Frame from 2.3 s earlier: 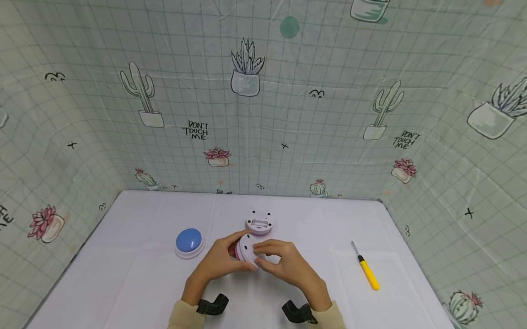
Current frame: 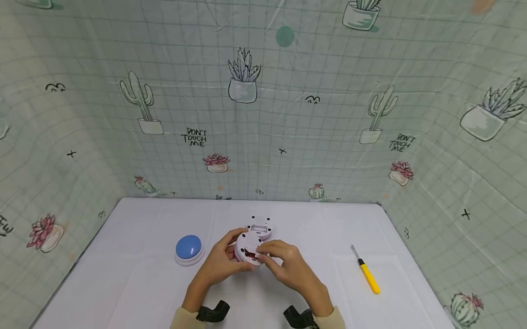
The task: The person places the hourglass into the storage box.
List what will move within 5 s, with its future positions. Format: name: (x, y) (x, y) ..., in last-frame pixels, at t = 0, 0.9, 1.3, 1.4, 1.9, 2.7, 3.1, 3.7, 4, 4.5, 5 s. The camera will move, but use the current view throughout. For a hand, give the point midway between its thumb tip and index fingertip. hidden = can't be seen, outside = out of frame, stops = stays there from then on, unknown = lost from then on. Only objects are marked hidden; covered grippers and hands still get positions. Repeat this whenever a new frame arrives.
white and pink round buzzer button: (248, 249) (249, 248) (248, 247) (249, 247) (249, 248) (247, 247) (248, 247) (250, 248) (245, 245) (239, 240) (241, 241)
small white battery cover: (254, 255) (261, 251) (277, 244) (283, 244) (292, 269) (291, 282) stops
left hand: (254, 245) (253, 245) (252, 244) (252, 244) (252, 244) (251, 243) (251, 244) (252, 245) (251, 242) (243, 237) (246, 239)
right hand: (259, 255) (269, 249) (285, 242) (292, 243) (299, 265) (299, 276) (297, 277) (298, 278) (297, 265) (354, 245) (360, 265)

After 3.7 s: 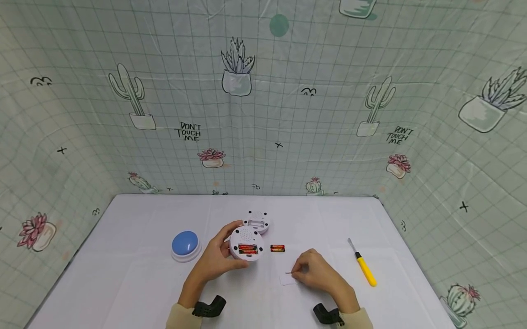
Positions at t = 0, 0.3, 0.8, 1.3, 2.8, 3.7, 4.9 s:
white and pink round buzzer button: (246, 244) (241, 241) (235, 236) (237, 237) (239, 239) (243, 246) (246, 249)
yellow-handled screwdriver: (362, 263) (362, 263) (362, 263) (361, 263) (288, 238) (278, 250) (280, 251)
left hand: (248, 241) (247, 238) (240, 233) (243, 235) (245, 235) (251, 243) (252, 245)
right hand: (295, 273) (295, 260) (351, 239) (357, 258) (285, 238) (274, 253) (277, 254)

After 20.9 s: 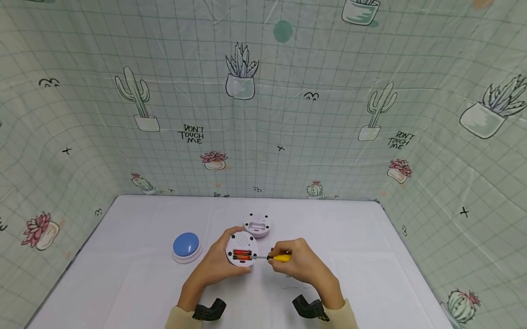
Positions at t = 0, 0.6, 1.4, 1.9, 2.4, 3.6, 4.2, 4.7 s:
yellow-handled screwdriver: (273, 258) (272, 258) (273, 257) (271, 258) (276, 256) (336, 255) (357, 257) (359, 260)
right hand: (271, 260) (270, 260) (272, 258) (269, 260) (274, 258) (334, 253) (356, 256) (358, 259)

